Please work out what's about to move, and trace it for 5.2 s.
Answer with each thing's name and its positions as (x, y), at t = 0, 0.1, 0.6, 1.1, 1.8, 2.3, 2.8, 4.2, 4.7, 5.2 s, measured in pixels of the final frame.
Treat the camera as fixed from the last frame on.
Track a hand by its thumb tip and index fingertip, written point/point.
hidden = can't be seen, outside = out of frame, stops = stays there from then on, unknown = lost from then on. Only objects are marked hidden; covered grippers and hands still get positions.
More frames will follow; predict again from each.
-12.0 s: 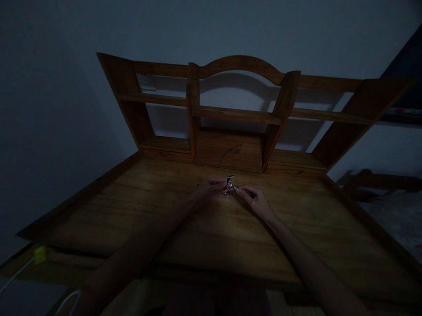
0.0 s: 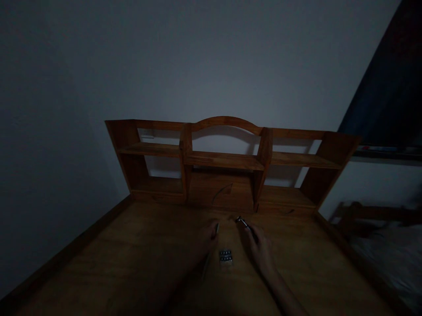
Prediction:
black and silver razor handle: (248, 227) (249, 225) (238, 230) (236, 232) (235, 237) (235, 237) hidden (238, 243) (244, 237) (255, 229)
razor blade cartridge: (239, 219) (240, 216) (229, 224) (226, 226) (225, 229) (223, 230) hidden (202, 286) (216, 272) (228, 260)
left hand: (219, 235)/(220, 223) (220, 236)/(222, 222) (223, 227)/(225, 223) (226, 231)/(226, 223) (223, 229)/(226, 229) (222, 229)/(226, 231) (216, 222)/(231, 230) (216, 224)/(222, 225) unknown
right hand: (248, 231)/(246, 224) (250, 230)/(246, 222) (241, 234)/(236, 228) (238, 236)/(234, 229) (236, 241)/(231, 234) (234, 241)/(231, 239) unknown

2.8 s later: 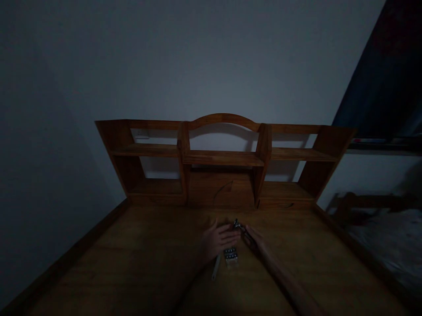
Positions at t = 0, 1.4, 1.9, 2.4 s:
black and silver razor handle: hidden (243, 240) (248, 234) (258, 225)
razor blade cartridge: hidden (210, 286) (223, 271) (234, 258)
left hand: (220, 220)/(234, 228) (220, 223)/(225, 223) unknown

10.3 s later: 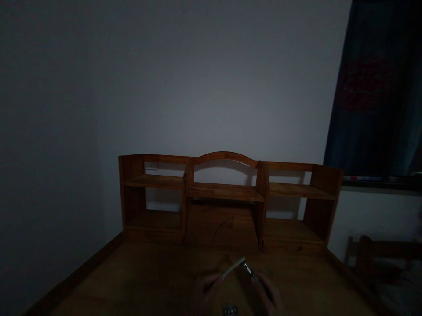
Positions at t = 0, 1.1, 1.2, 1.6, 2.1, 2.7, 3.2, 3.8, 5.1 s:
pale toothbrush: hidden (219, 269) (223, 273) (221, 272) (221, 271) (221, 269) (224, 274) (223, 274) (227, 273)

